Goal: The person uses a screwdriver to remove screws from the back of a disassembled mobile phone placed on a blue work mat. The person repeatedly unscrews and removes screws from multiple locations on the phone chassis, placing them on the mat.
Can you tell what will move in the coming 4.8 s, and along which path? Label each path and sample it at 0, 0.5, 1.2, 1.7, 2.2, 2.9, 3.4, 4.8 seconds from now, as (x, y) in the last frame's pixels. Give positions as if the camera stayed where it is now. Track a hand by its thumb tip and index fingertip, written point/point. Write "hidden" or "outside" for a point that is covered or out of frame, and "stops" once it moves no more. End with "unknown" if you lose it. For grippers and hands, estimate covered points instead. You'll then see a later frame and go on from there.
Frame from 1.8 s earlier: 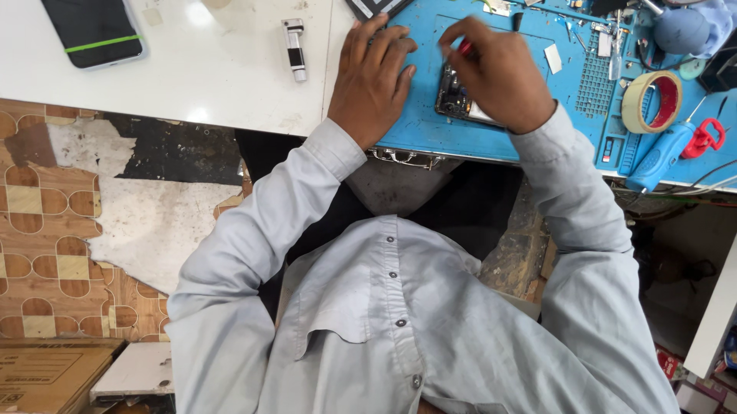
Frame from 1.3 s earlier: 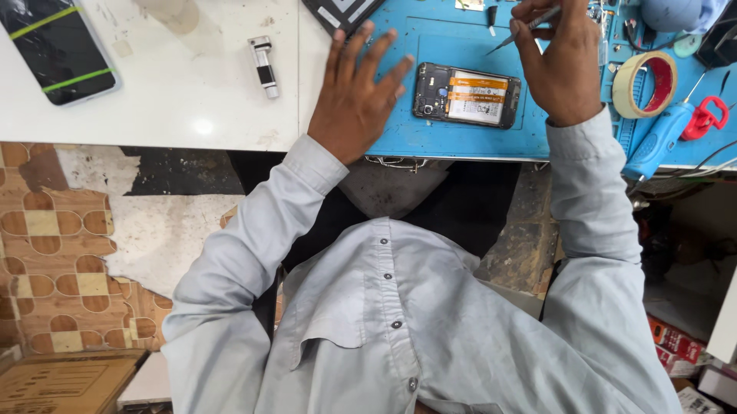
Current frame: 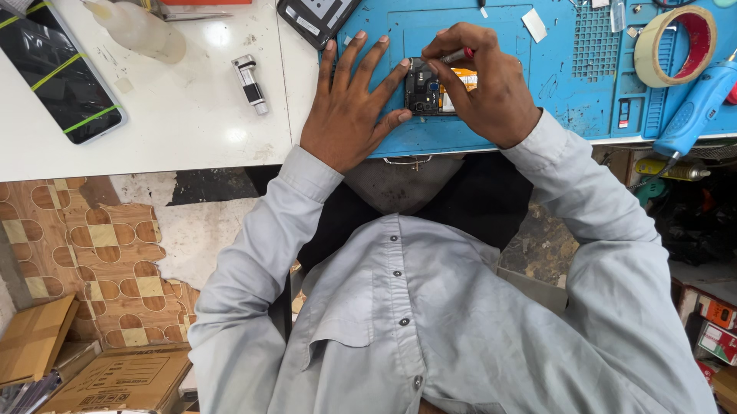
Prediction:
silver precision screwdriver with red cap: (447, 59) (448, 58) (472, 58) (450, 71) hidden hidden hidden hidden
left hand: (412, 117)/(405, 62) (412, 116)/(405, 61) (413, 124)/(417, 76) (401, 95)/(403, 69) (406, 77)/(402, 64) (410, 88)/(406, 58) (382, 79)/(378, 58) (402, 94)/(401, 77)
right hand: (434, 63)/(449, 33) (435, 62)/(453, 32) (455, 62)/(477, 34) (447, 83)/(460, 56) (456, 83)/(454, 65) (447, 78)/(464, 63) (448, 80)/(468, 55) (448, 71)/(470, 59)

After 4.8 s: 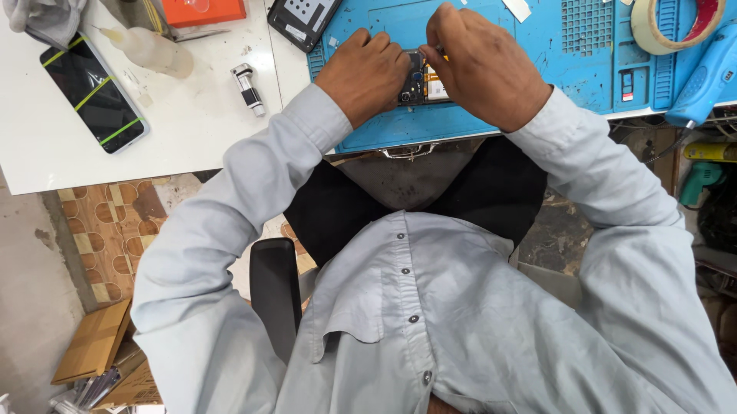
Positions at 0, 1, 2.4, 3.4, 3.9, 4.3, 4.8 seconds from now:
silver precision screwdriver with red cap: hidden hidden (441, 44) (425, 57) (430, 48) (539, 6) (546, 29)
left hand: (391, 85)/(387, 69) (334, 75)/(340, 71) (384, 86)/(415, 63) (400, 81)/(398, 67) (397, 77)/(389, 64) (357, 58)/(361, 40) (404, 90)/(410, 54)
right hand: (423, 55)/(440, 40) (428, 63)/(438, 45) (442, 59)/(440, 30) (425, 65)/(436, 26) (424, 58)/(434, 29) (512, 17)/outside (529, 33)/outside

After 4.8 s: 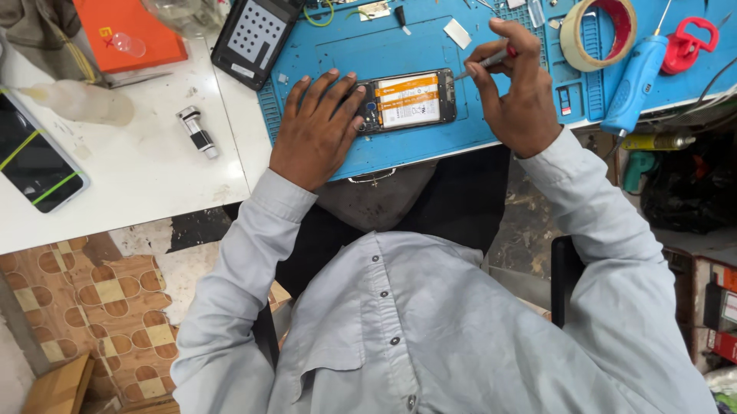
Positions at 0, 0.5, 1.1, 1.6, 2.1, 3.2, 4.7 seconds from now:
silver precision screwdriver with red cap: (486, 62) (478, 66) (472, 71) (469, 72) (475, 68) stops
left hand: (359, 123)/(361, 89) (377, 145)/(364, 90) stops
right hand: (471, 65)/(500, 29) (460, 71)/(480, 34) (458, 78)/(474, 44) (453, 80)/(469, 59) (453, 74)/(481, 54) (463, 77)/(473, 54) (465, 78)/(481, 62)

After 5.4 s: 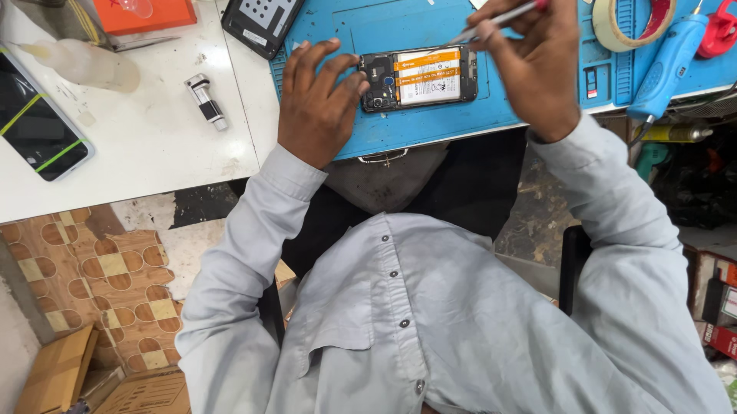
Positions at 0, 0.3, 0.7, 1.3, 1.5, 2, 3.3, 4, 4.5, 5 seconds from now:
silver precision screwdriver with red cap: (497, 21) (468, 34) (423, 52) (506, 18) (509, 16) (499, 25) (503, 25) (497, 26) (503, 20) (498, 25)
left hand: (365, 87)/(360, 80) (361, 85)/(359, 71) (376, 100)/(369, 79) (336, 71)/(335, 54) (380, 98)/(363, 51) (393, 119)/(378, 50) stops
right hand: (481, 27)/(503, 7) (468, 34)/(491, 6) (425, 53)/(448, 32) (501, 13)/(524, 2) (500, 15)/(522, 0) (488, 37)/(504, 20) (489, 33)/(503, 16) (491, 33)/(501, 5) (501, 31)/(500, 2) (496, 35)/(493, 4)

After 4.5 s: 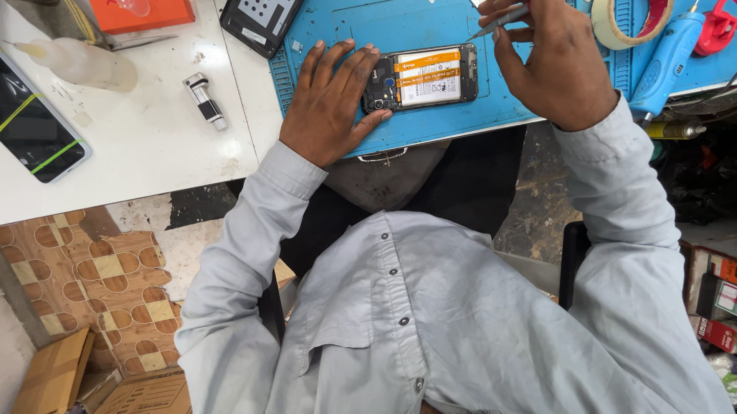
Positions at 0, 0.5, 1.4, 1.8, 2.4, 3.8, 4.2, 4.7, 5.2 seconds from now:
silver precision screwdriver with red cap: (502, 20) (497, 24) (494, 26) (496, 26) (495, 27) (423, 65) (532, 34) (512, 58) (500, 69)
left hand: (391, 119)/(373, 52) (391, 120)/(372, 52) (391, 120)/(373, 54) (391, 120)/(373, 53) (391, 120)/(372, 53) (379, 102)/(370, 90) (340, 69)/(331, 71) (359, 78)/(339, 48) (391, 122)/(374, 47)
right hand: (500, 30)/(499, 1) (495, 33)/(492, 3) (494, 37)/(493, 9) (495, 38)/(494, 7) (487, 38)/(492, 8) (422, 69)/(439, 45) (522, 30)/(551, 11) (494, 58)/(520, 35) (488, 74)/(510, 60)

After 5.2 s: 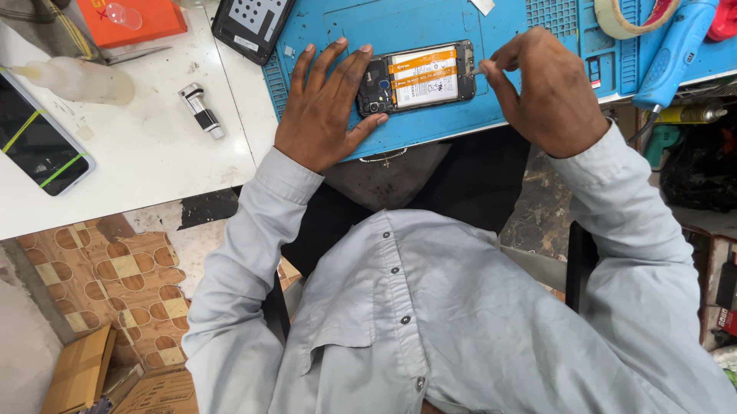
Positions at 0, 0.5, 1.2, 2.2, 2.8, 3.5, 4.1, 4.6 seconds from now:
silver precision screwdriver with red cap: (495, 67) (490, 63) (498, 60) (496, 58) (492, 62) (496, 62) (478, 69) (463, 63)
left hand: (387, 123)/(365, 49) (386, 123)/(365, 51) (386, 123)/(365, 51) (386, 124)/(363, 53) (386, 124)/(365, 52) (386, 124)/(365, 53) (361, 100)/(334, 36) (271, 72)/(278, 25)
right hand: (483, 72)/(505, 57) (484, 65)/(501, 48) (483, 72)/(497, 58) (481, 67)/(496, 45) (482, 70)/(494, 42) (489, 61)/(502, 31) (465, 75)/(480, 64) (457, 80)/(475, 53)

